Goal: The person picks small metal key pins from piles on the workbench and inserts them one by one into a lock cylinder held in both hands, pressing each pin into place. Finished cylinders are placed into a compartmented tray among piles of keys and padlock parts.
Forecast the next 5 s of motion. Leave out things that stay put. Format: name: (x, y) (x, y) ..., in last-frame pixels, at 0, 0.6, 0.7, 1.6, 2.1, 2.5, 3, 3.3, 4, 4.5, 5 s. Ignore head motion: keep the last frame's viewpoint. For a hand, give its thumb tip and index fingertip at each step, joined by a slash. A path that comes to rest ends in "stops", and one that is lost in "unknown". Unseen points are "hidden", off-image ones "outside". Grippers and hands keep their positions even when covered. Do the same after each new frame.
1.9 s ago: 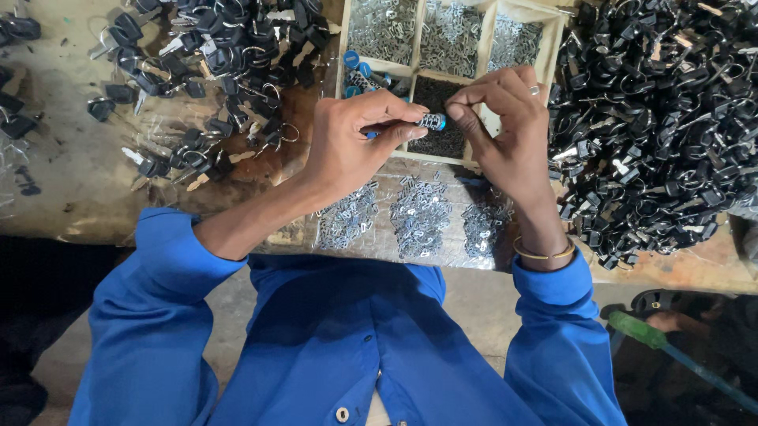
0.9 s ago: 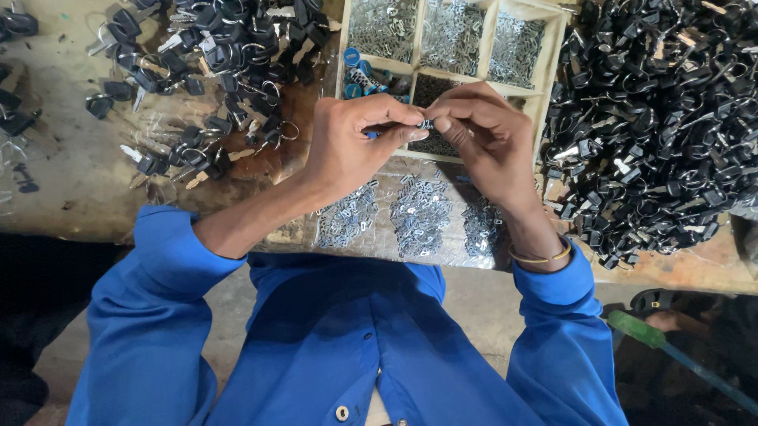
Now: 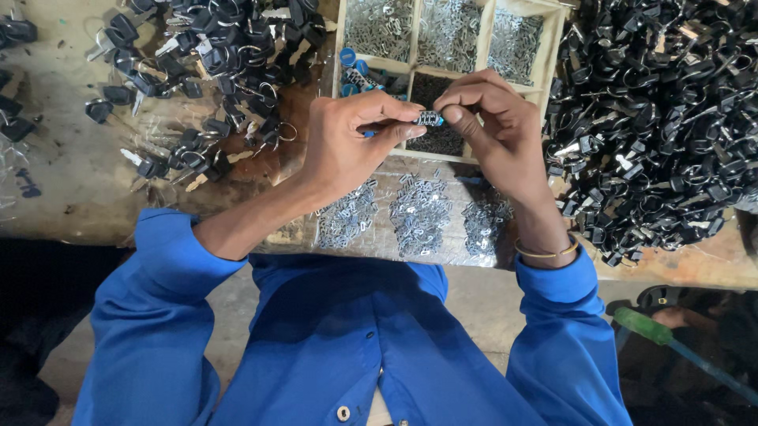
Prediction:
blue-capped lock cylinder: (430, 118) (429, 119) (426, 119) (431, 119) (427, 121) (422, 122) (429, 121) (429, 119) (367, 222) (377, 274) (383, 270)
left hand: (414, 127)/(415, 114) (412, 123)/(412, 114) (412, 124)/(412, 114) (411, 126)/(413, 118) (413, 127)/(415, 116) (414, 127)/(414, 118) (411, 129)/(414, 117) (417, 128)/(412, 114) (358, 231)/(349, 216) (373, 282)/(369, 263) (381, 277)/(377, 262)
right hand: (446, 115)/(443, 105) (465, 127)/(431, 103) (470, 130)/(430, 101) (448, 109)/(453, 99) (438, 121)/(437, 109) (433, 125)/(434, 113) (448, 113)/(451, 95) (478, 180)/(482, 169) (447, 262)/(464, 276) (443, 273)/(465, 256) (449, 269)/(462, 260)

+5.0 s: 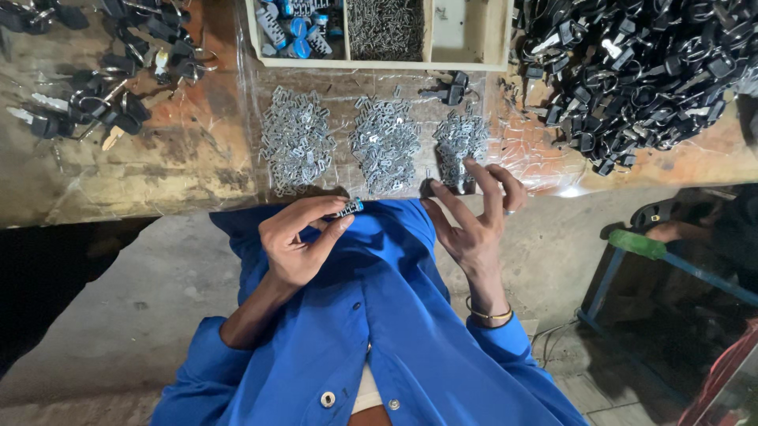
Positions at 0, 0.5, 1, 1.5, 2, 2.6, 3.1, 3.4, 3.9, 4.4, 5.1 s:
blue-capped lock cylinder: (348, 208) (357, 204) (357, 204) (368, 217) (355, 210) (341, 198) (343, 201) (352, 222) (330, 210) (332, 207) (294, 208)
left hand: (347, 217)/(339, 200) (352, 215)/(345, 200) (347, 218)/(343, 202) (362, 228)/(357, 216) (346, 220)/(339, 208) (341, 211)/(327, 200) (335, 215)/(327, 202) (347, 233)/(341, 224) (324, 223)/(314, 208) (324, 220)/(315, 207) (290, 220)/(277, 209)
right hand: (424, 200)/(435, 185) (406, 205)/(411, 204) (366, 215)/(382, 203) (375, 225)/(379, 215) (417, 202)/(423, 186) (397, 209)/(393, 200) (353, 211)/(358, 198) (362, 231)/(367, 221) (372, 214)/(369, 210) (339, 220)/(346, 213) (327, 210)/(328, 182)

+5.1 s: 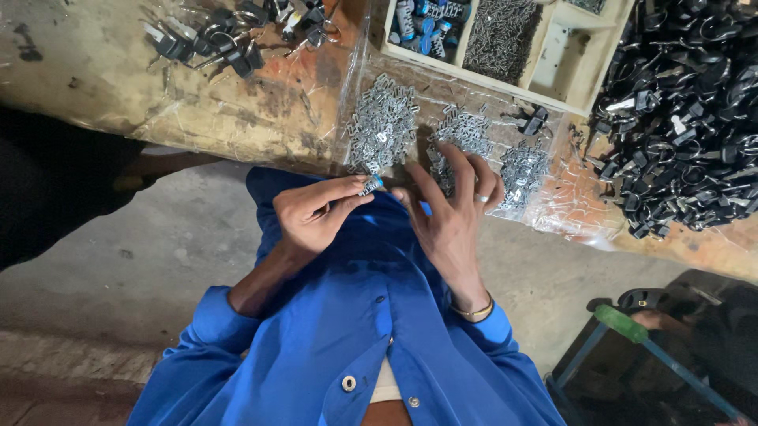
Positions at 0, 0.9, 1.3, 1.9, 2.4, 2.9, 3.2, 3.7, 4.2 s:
blue-capped lock cylinder: (371, 185) (382, 188) (387, 188) (414, 218) (405, 197) (399, 191) (401, 189) (402, 190) (367, 181)
left hand: (363, 195)/(357, 181) (373, 199)/(368, 185) (378, 199)/(375, 184) (402, 227)/(405, 218) (397, 206)/(391, 193) (394, 201)/(386, 186) (394, 198)/(387, 185) (383, 199)/(388, 185) (353, 192)/(351, 179)
right hand: (398, 195)/(411, 168) (411, 200)/(417, 182) (410, 205)/(411, 196) (430, 229)/(433, 216) (477, 219)/(504, 204) (482, 215)/(509, 204) (468, 218)/(477, 215) (406, 207)/(422, 186) (389, 196)/(397, 172)

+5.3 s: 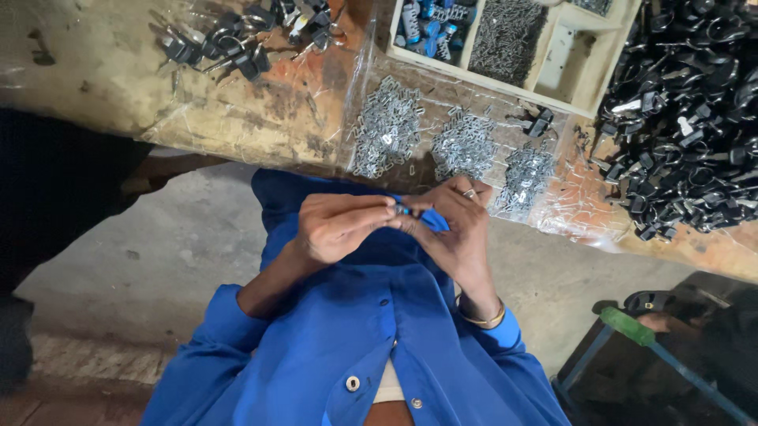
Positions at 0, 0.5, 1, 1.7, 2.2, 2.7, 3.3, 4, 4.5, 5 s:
blue-capped lock cylinder: hidden hidden hidden hidden hidden hidden outside outside (513, 0) outside
black-headed keys on a ring: (537, 123) (541, 119) (446, 207) hidden hidden hidden hidden hidden hidden hidden
black-headed keys on a ring: hidden hidden hidden hidden hidden hidden hidden (573, 127) (539, 107) (539, 107)
left hand: (388, 221)/(388, 210) (400, 223)/(396, 204) (396, 205)/(400, 191) (404, 268)/(399, 237) (399, 222)/(396, 195) (452, 27)/outside outside (526, 20)/outside (513, 18)/outside (512, 9)/outside
right hand: (389, 225)/(403, 204) (534, 134)/(558, 123) (439, 213)/(448, 194) (612, 103)/(659, 64) (650, 160)/(700, 142) (662, 158)/(692, 163) (687, 170)/(704, 155) (574, 134)/(588, 132) (557, 99)/(569, 83) (543, 12)/(552, 1)

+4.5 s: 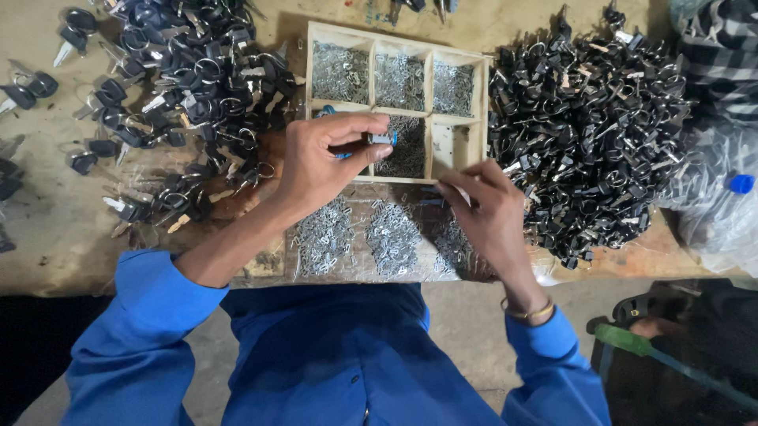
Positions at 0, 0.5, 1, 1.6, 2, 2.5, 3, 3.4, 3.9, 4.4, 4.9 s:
blue-capped lock cylinder: (381, 138) (384, 132) (388, 124) (388, 137) (385, 139) (383, 139) (382, 141) (386, 138) (386, 139) (391, 135) (392, 139)
right hand: (441, 189)/(446, 177) (408, 138)/(412, 130) (410, 126)/(413, 119) (403, 134)/(401, 124) (399, 135)/(399, 126) (399, 140)/(399, 128) (393, 141)/(391, 131) (402, 135)/(399, 125) (399, 142)/(395, 132) (403, 145)/(402, 130) (404, 135)/(406, 126)

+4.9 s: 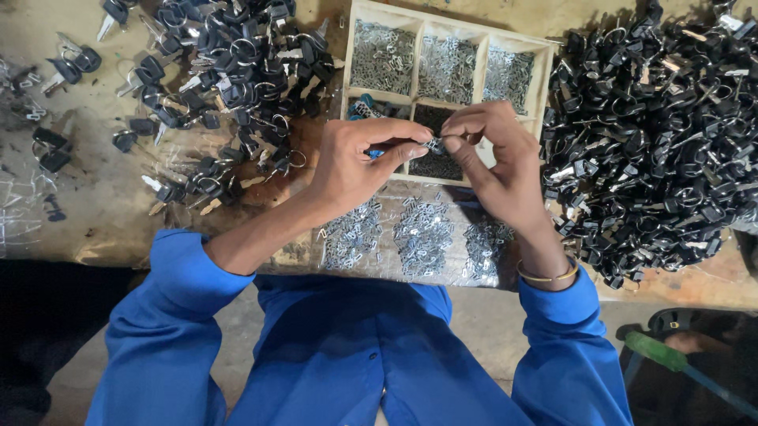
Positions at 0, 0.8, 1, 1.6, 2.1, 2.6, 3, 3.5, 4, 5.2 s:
blue-capped lock cylinder: (432, 143) (424, 148) (431, 144) (432, 144) (429, 144) (429, 146) (426, 148) (426, 146) (431, 142) (389, 288)
left hand: (417, 148)/(426, 132) (418, 152)/(422, 138) (417, 151)/(420, 138) (416, 149)/(418, 137) (418, 150)/(420, 138) (417, 152)/(418, 137) (415, 153)/(418, 140) (414, 152)/(417, 139) (415, 148)/(415, 138) (383, 298)/(380, 281)
right hand: (446, 141)/(450, 131) (437, 152)/(438, 138) (448, 140)/(439, 126) (445, 135)/(450, 130) (441, 142)/(446, 132) (445, 143)/(448, 135) (440, 147)/(443, 136) (440, 143)/(444, 136) (485, 187)/(484, 172) (415, 289)/(416, 285)

